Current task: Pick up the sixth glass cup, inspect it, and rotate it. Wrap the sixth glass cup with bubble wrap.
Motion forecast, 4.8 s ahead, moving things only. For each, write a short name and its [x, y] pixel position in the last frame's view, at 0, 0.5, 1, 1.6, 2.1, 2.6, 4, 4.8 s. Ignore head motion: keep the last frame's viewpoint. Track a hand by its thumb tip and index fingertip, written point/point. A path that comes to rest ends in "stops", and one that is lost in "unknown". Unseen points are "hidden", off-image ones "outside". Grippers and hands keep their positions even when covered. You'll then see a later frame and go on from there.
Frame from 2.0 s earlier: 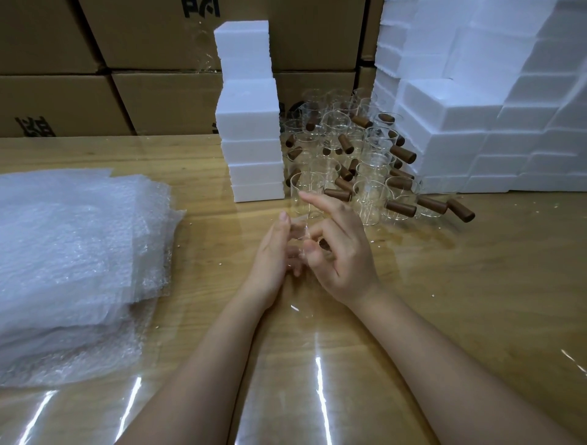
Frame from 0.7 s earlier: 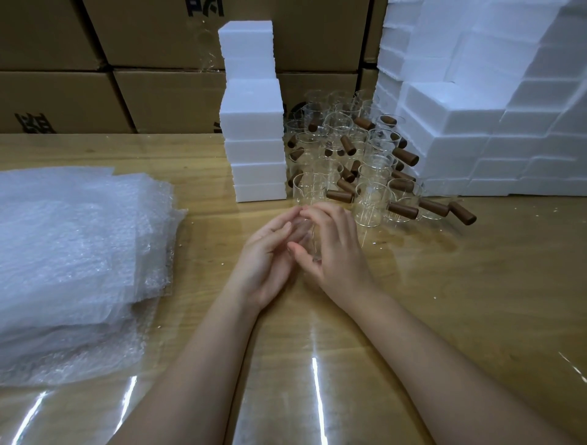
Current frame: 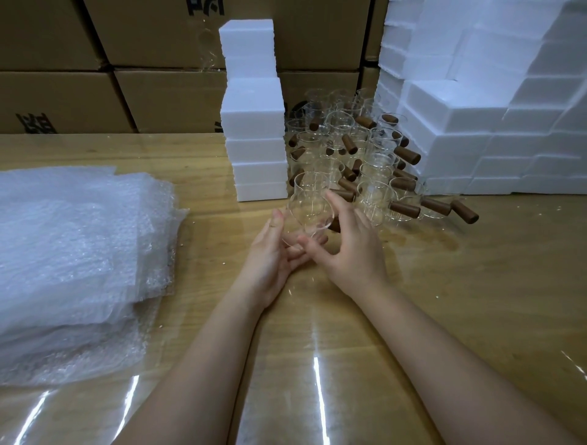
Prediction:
glass cup with wooden handle: [307, 217] [311, 235] [311, 224] [313, 237] [315, 242] [316, 243] [317, 242] [323, 247]
bubble wrap bag: [72, 243] [72, 243] [72, 243] [72, 243] [72, 243] [72, 243] [55, 231] [295, 190]
left hand: [280, 207]/[301, 205] [327, 232]/[309, 207] [308, 217]/[304, 208] [326, 250]/[305, 212] [332, 254]/[300, 204] [324, 243]/[302, 208] [126, 199]/[119, 204] [208, 125]/[225, 137]
right hand: [299, 235]/[323, 190] [323, 215]/[324, 213] [342, 207]/[332, 216] [347, 218]/[337, 228] [344, 224]/[334, 233] [336, 224]/[333, 236] [341, 216]/[333, 227] [362, 173]/[357, 176]

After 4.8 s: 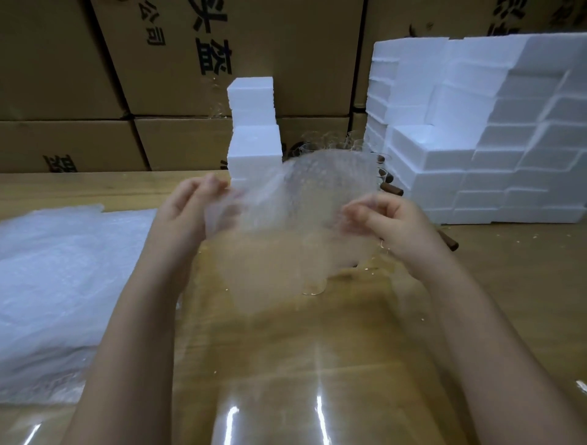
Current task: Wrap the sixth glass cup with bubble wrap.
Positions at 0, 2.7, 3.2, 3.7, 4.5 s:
bubble wrap bag: [289, 225] [341, 237] [335, 236] [316, 247] [299, 257]
left hand: [219, 174]/[232, 183] [334, 224]/[336, 218] [333, 228]/[334, 219] [285, 212]/[287, 195] [263, 199]/[259, 211]

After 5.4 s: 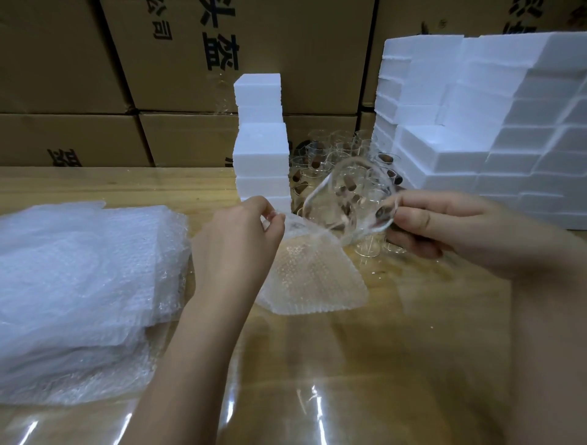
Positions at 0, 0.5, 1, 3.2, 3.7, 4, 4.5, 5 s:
glass cup with wooden handle: [349, 200] hidden hidden hidden hidden [307, 256] [275, 268] [282, 271]
bubble wrap bag: [310, 268] [307, 283] [304, 224] hidden hidden [358, 255] [303, 250] [291, 272]
left hand: [274, 208]/[271, 218] [321, 214]/[311, 224] [296, 177]/[282, 179] unknown
right hand: [386, 213]/[374, 234] [315, 263]/[311, 262] [298, 227]/[283, 240] unknown

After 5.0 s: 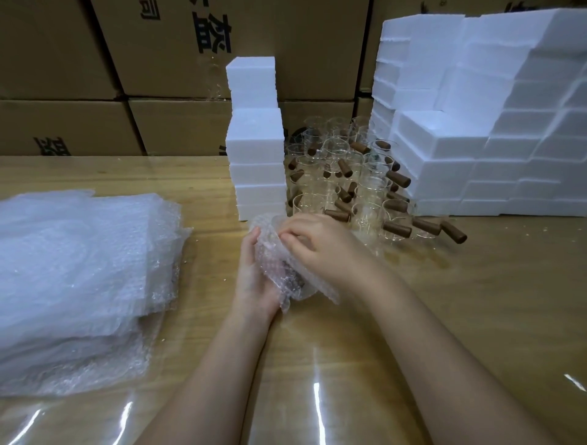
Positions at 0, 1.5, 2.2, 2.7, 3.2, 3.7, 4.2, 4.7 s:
glass cup with wooden handle: [277, 260] [298, 250] [321, 252] [318, 253] [298, 252] [299, 250] [295, 246] [316, 252]
bubble wrap bag: [286, 260] [307, 252] [323, 252] [324, 255] [303, 255] [301, 246] [295, 238] [317, 250]
left hand: [268, 226]/[296, 224] [286, 233]/[293, 226] [334, 272]/[318, 216] [338, 263]/[321, 223] [300, 253]/[296, 227] [296, 245]/[282, 218] [297, 243]/[287, 216] [340, 271]/[309, 211]
right hand: [283, 231]/[275, 234] [308, 237]/[304, 235] [342, 234]/[330, 218] [326, 240]/[317, 239] [287, 237]/[296, 229] [302, 235]/[300, 214] [308, 239]/[308, 216] [314, 244]/[314, 251]

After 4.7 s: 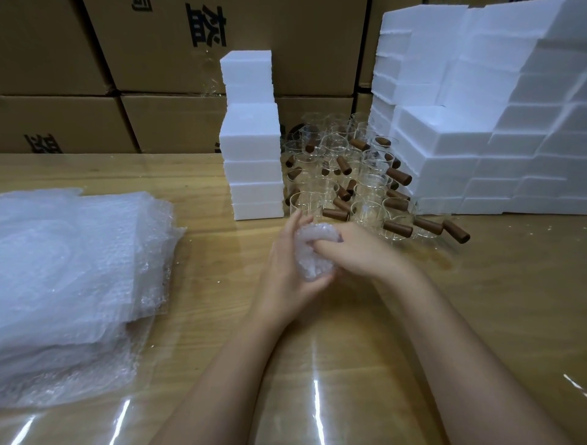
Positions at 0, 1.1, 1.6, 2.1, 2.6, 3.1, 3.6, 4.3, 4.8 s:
glass cup with wooden handle: [314, 252] [293, 251] [297, 248] [297, 249] [297, 248] [294, 255] [291, 259] [300, 254] [305, 256]
bubble wrap bag: [315, 250] [291, 243] [298, 238] [298, 238] [297, 241] [294, 254] [294, 259] [301, 254] [305, 256]
left hand: [339, 273]/[306, 210] [308, 252]/[294, 231] [307, 248]/[291, 231] [298, 250]/[288, 231] [311, 256]/[289, 229] [313, 272]/[290, 224] [303, 253]/[290, 237] [323, 272]/[292, 229] [322, 277]/[300, 225]
right hand: [311, 244]/[311, 251] [275, 245]/[301, 263] [263, 258]/[286, 268] [258, 258]/[279, 256] [274, 256]/[292, 271] [313, 231]/[304, 241] [312, 233]/[303, 236] [305, 235]/[308, 225] [300, 237]/[314, 231]

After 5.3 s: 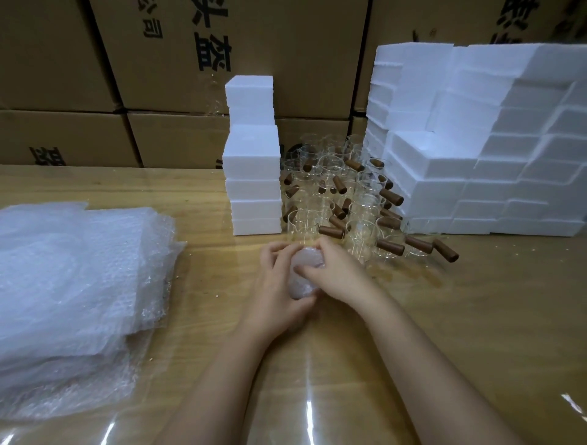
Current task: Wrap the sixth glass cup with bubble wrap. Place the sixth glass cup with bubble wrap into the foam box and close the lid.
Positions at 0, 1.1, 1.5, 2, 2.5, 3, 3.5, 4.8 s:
glass cup with wooden handle: [305, 273] [290, 249] [251, 199] [277, 243] [273, 256] [280, 263] [278, 263] [282, 260]
bubble wrap bag: [305, 273] [296, 247] [256, 193] [283, 240] [278, 253] [284, 262] [283, 263] [287, 258]
white foam box tray: [433, 155] [402, 156] [307, 243] [303, 272] stops
left hand: [315, 293]/[302, 247] [307, 259]/[271, 218] [258, 206]/[230, 177] [291, 250]/[262, 226] [284, 263]/[265, 234] [294, 274]/[273, 236] [280, 270]/[266, 235] [301, 267]/[281, 271]
right hand: [296, 264]/[307, 246] [419, 178]/[421, 163] [350, 271]/[345, 260] [345, 291]/[338, 284] [343, 292]/[337, 285] [343, 292]/[336, 285] [364, 265]/[356, 263] [347, 272]/[337, 277]

